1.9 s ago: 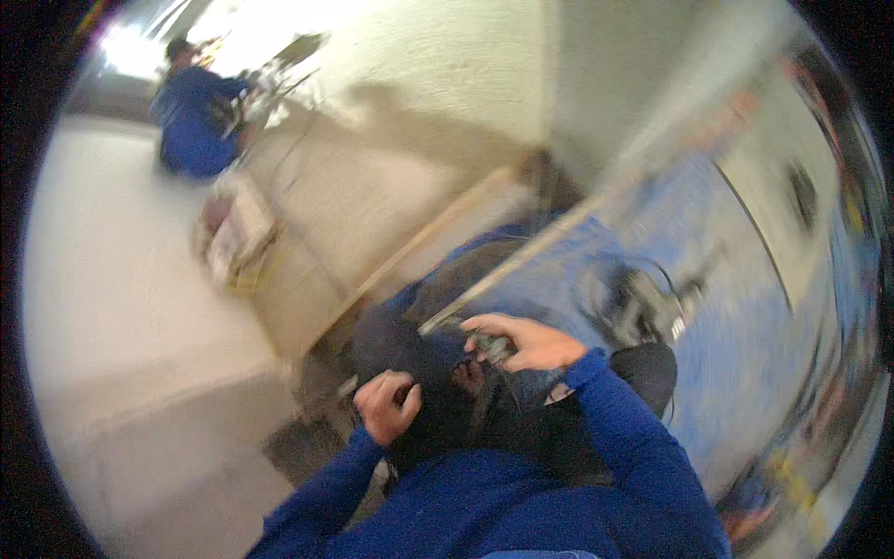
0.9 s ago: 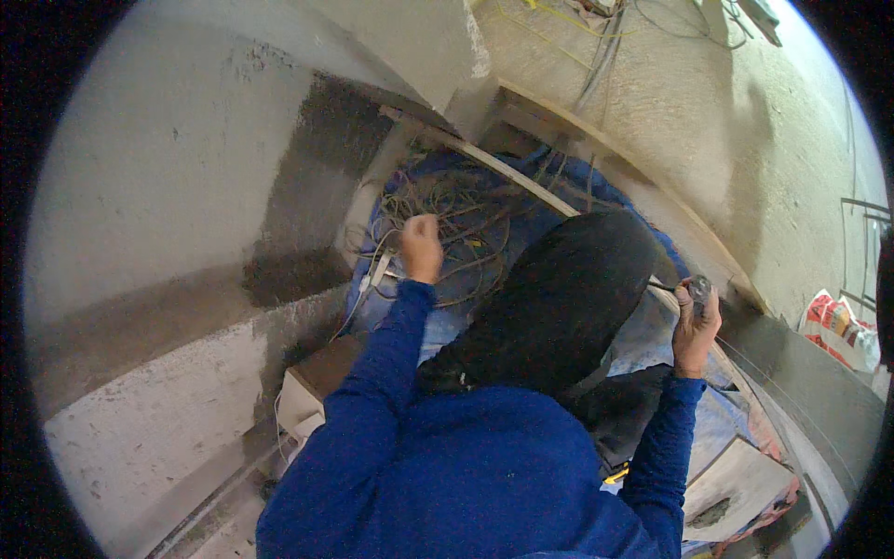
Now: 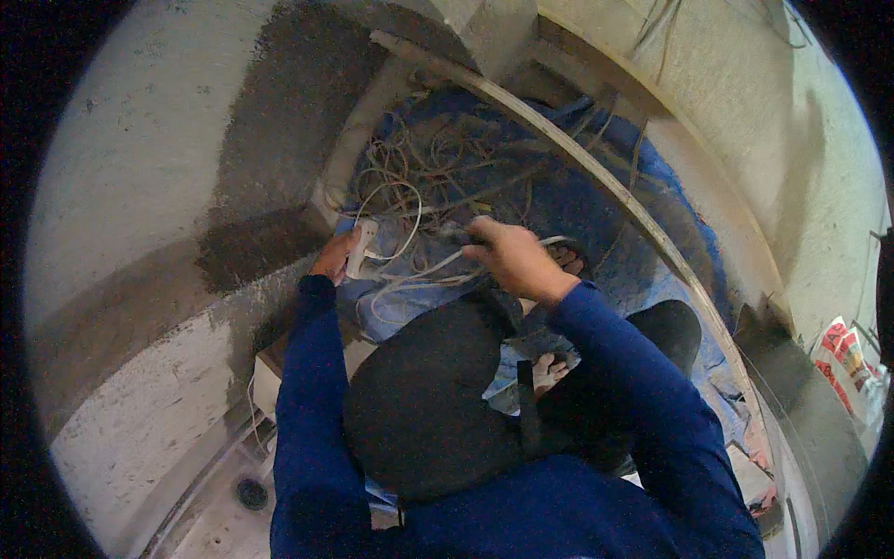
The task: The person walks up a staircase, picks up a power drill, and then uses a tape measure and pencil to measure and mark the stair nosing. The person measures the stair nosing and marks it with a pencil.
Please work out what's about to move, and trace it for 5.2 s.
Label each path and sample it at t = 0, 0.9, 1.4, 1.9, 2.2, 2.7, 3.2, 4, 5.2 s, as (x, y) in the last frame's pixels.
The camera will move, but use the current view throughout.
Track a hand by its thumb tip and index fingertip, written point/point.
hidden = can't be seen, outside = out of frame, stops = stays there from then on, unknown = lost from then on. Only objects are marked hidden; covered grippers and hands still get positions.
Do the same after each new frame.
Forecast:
grey rotary hammer drill: (674, 466) (674, 466) (674, 466) (674, 466) (674, 466) (674, 466) (674, 466) (646, 430) outside
electric plug on black cord: (454, 231) (380, 238) (371, 245) (376, 234) hidden hidden hidden hidden hidden
white power strip: (360, 247) (357, 257) (356, 263) (364, 249) (364, 227) hidden hidden hidden hidden
left hand: (358, 229)/(366, 235) (340, 235)/(363, 237) (348, 233)/(357, 239) (356, 228)/(358, 234) (346, 209)/(337, 206) (777, 378)/(795, 321) unknown
right hand: (472, 253)/(477, 237) (399, 242)/(405, 241) (394, 257)/(397, 251) (410, 244)/(406, 232) (563, 270)/(562, 251) (692, 425)/(694, 421) (631, 453)/(629, 452) (636, 430)/(625, 416) outside

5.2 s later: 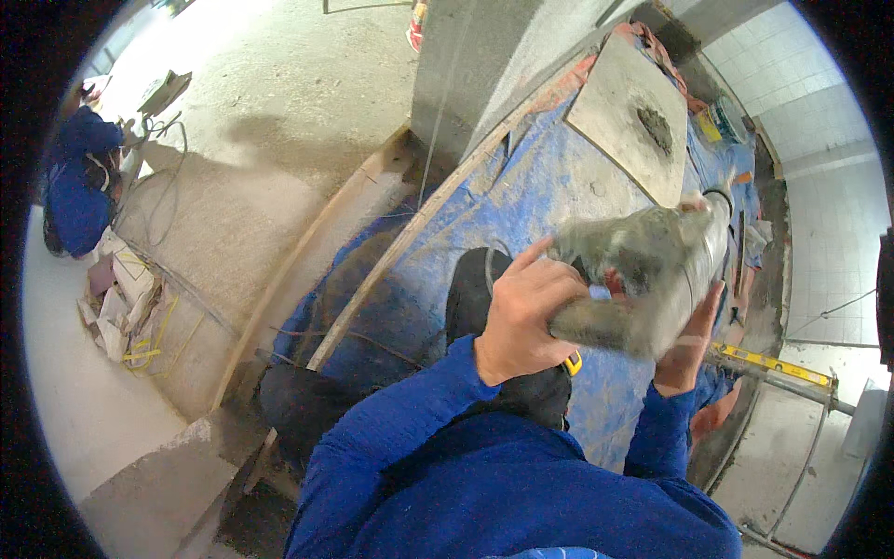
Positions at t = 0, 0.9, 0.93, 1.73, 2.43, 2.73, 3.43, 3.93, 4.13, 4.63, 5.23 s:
grey rotary hammer drill: (650, 273) (230, 333) (217, 329) (296, 280) (337, 235) (326, 234) (323, 237) (308, 267) (276, 318) (286, 350) (336, 281)
left hand: (584, 323)/(588, 297) (310, 354)/(299, 309) (310, 354)/(300, 312) (377, 316)/(344, 308) (412, 279)/(378, 259) (417, 279)/(388, 261) (417, 294)/(380, 265) (375, 329)/(337, 307) (326, 416)/(306, 372) (230, 427)/(232, 369) (303, 295)/(307, 293)
right hand: (725, 282)/(679, 251) (261, 412)/(208, 313) (244, 410)/(194, 312) (320, 187)/(281, 222) (369, 157)/(311, 181) (370, 158)/(314, 188) (360, 170)/(301, 204) (319, 199)/(272, 232) (277, 260)/(254, 274) (284, 328)/(286, 290) (336, 254)/(342, 259)

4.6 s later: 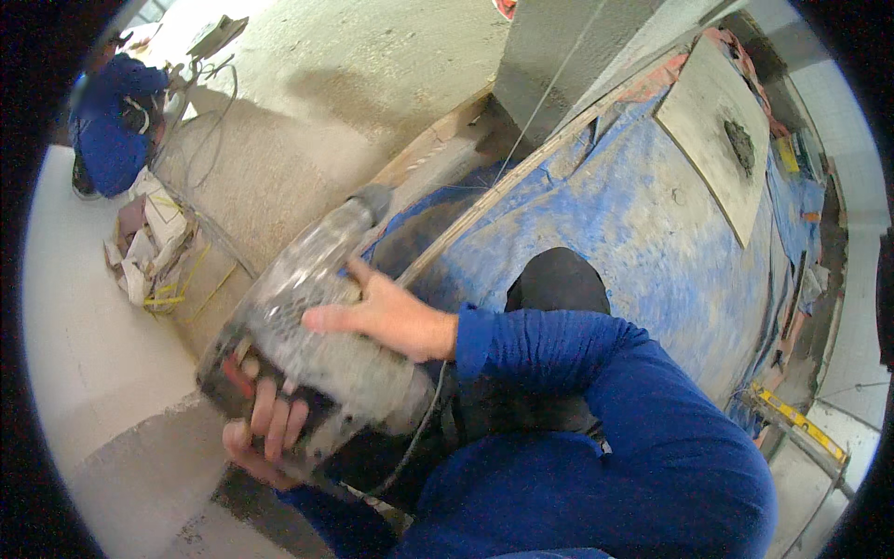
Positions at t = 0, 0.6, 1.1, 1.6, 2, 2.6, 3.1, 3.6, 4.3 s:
grey rotary hammer drill: (314, 342) (398, 260) (403, 254) (405, 250) (404, 246) (404, 243) (407, 248) (407, 245) (406, 238)
left hand: (238, 426)/(246, 358) (345, 268)/(350, 265) (355, 259)/(359, 260) (364, 253)/(365, 253) (363, 251)/(366, 251) (361, 259)/(364, 262) (364, 263)/(366, 265) (367, 259)/(370, 263) (365, 255)/(368, 256)
right hand: (313, 319)/(324, 263) (390, 227)/(396, 232) (395, 219)/(401, 227) (412, 206)/(417, 223) (418, 212)/(424, 228) (417, 262)/(413, 249) (419, 260)/(418, 252) (419, 258)/(420, 252) (420, 252)/(423, 245)

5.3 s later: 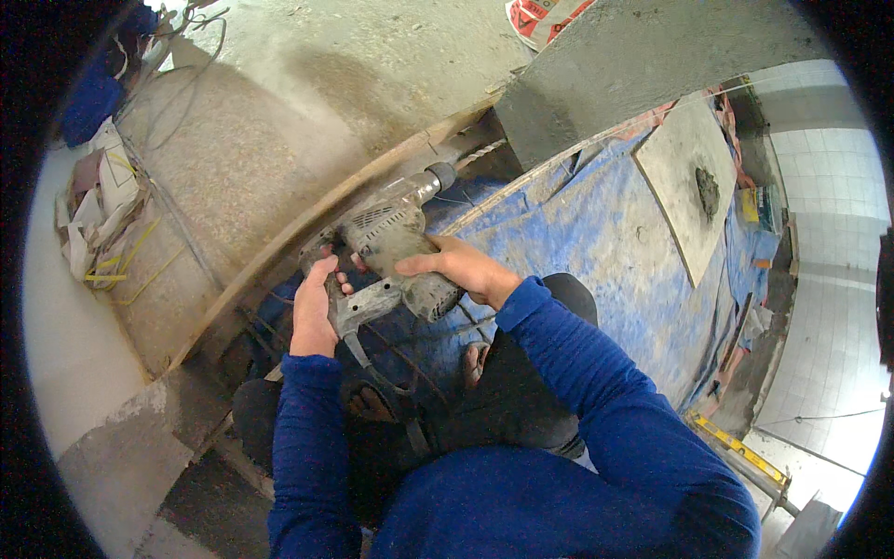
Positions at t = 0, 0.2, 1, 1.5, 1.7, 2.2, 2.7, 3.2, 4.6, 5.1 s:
left hand: (331, 257)/(332, 257) (331, 257)/(331, 256) (344, 263)/(344, 271) (334, 249)/(336, 258) (328, 244)/(334, 252) (335, 251)/(338, 261) (339, 252)/(337, 260) (340, 252)/(336, 258) (344, 244)/(343, 248) (342, 241)/(341, 247)
right hand: (400, 267)/(397, 255) (400, 267)/(398, 253) (425, 272)/(419, 269) (410, 264)/(406, 259) (408, 265)/(406, 262) (413, 272)/(417, 267) (416, 274)/(420, 270) (409, 268)/(414, 264) (414, 259)/(419, 253) (412, 258)/(417, 252)

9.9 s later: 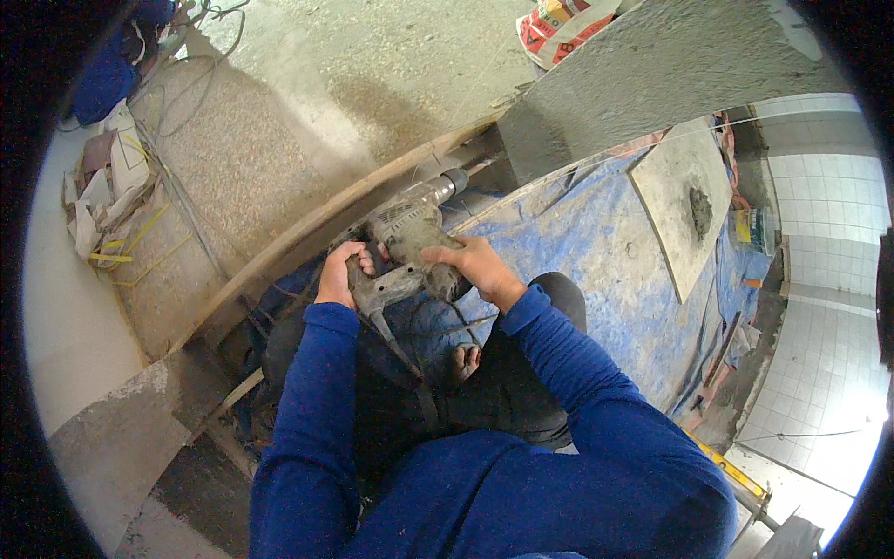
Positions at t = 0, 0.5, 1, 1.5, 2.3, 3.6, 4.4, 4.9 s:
right hand: (427, 255)/(430, 254) (428, 252)/(429, 249) (430, 252)/(431, 248) (421, 253)/(420, 249) (441, 246)/(442, 247) (443, 248)/(441, 246) (445, 242)/(445, 245) (445, 240)/(445, 244)

